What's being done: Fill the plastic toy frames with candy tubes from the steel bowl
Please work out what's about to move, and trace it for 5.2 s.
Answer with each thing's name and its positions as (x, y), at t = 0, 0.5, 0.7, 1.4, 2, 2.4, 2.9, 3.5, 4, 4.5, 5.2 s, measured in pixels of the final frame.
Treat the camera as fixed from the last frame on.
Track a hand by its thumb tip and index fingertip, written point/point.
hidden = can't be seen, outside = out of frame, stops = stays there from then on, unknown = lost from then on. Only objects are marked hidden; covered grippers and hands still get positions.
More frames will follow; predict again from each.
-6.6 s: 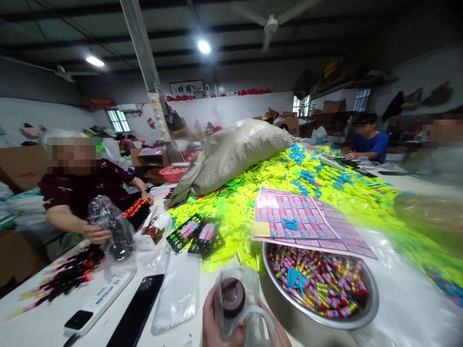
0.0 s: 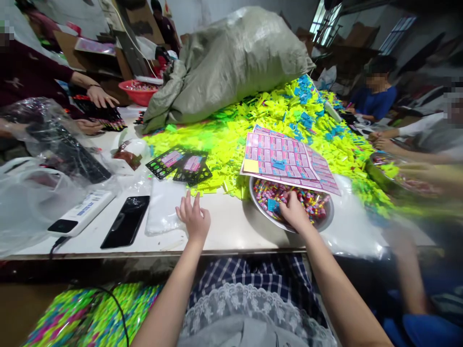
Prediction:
blue plastic toy frame: (273, 205) (273, 200) (264, 179) (206, 160) (211, 157) (210, 157) (203, 163) (197, 165) (200, 166) (206, 165) (207, 163)
small bunch of candy tubes: hidden hidden (287, 179) (221, 166) (216, 164) (215, 163) (217, 162) (205, 168) (208, 169) (212, 168) hidden
left hand: (203, 209)/(199, 195) (202, 210)/(199, 196) (210, 198)/(207, 186) (206, 160)/(207, 161) (213, 158)/(212, 159) (212, 157)/(212, 160) (197, 157)/(204, 162) (195, 163)/(200, 156) (197, 160)/(202, 159) (206, 159)/(209, 159) (211, 159)/(212, 161)
right hand: (282, 203)/(283, 197) (278, 199)/(279, 198) (275, 173)/(273, 175) (218, 165)/(221, 163) (215, 163)/(219, 165) (217, 162)/(215, 168) (217, 162)/(218, 163) (205, 169)/(205, 170) (208, 172)/(206, 171) (210, 168)/(210, 170) (212, 167)/(211, 167)

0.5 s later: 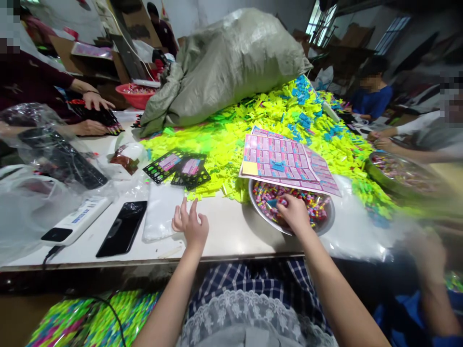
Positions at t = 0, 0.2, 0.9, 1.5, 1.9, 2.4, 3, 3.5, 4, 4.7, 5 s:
blue plastic toy frame: (273, 203) (263, 183) (204, 163) (209, 160) (208, 160) (200, 166) (195, 168) (198, 169) (204, 168) (204, 166) (204, 164)
small bunch of candy tubes: hidden (286, 183) (220, 169) (214, 167) (213, 166) (215, 165) (203, 172) (206, 172) (210, 171) hidden hidden
left hand: (200, 214)/(197, 201) (207, 202)/(205, 191) (203, 163)/(205, 164) (211, 161)/(209, 162) (210, 160)/(210, 163) (195, 160)/(202, 165) (192, 166)/(198, 159) (194, 163)/(200, 163) (204, 162)/(207, 162) (209, 162)/(210, 164) (208, 161)/(210, 163)
right hand: (278, 202)/(278, 201) (275, 177)/(272, 178) (216, 168)/(220, 166) (213, 166)/(217, 168) (215, 165)/(213, 171) (215, 165)/(216, 165) (203, 173)/(203, 173) (206, 175)/(204, 174) (208, 172)/(208, 174) stops

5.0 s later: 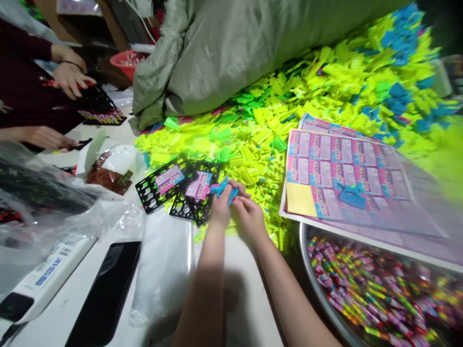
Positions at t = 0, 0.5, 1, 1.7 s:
blue plastic toy frame: (224, 190) (207, 259) hidden hidden
left hand: (231, 188)/(233, 188) (231, 260)/(227, 259) (259, 265)/(233, 239) (277, 285)/(268, 266)
right hand: (234, 204)/(230, 200) outside/(270, 294) (365, 330)/(350, 316) (394, 313)/(369, 293)

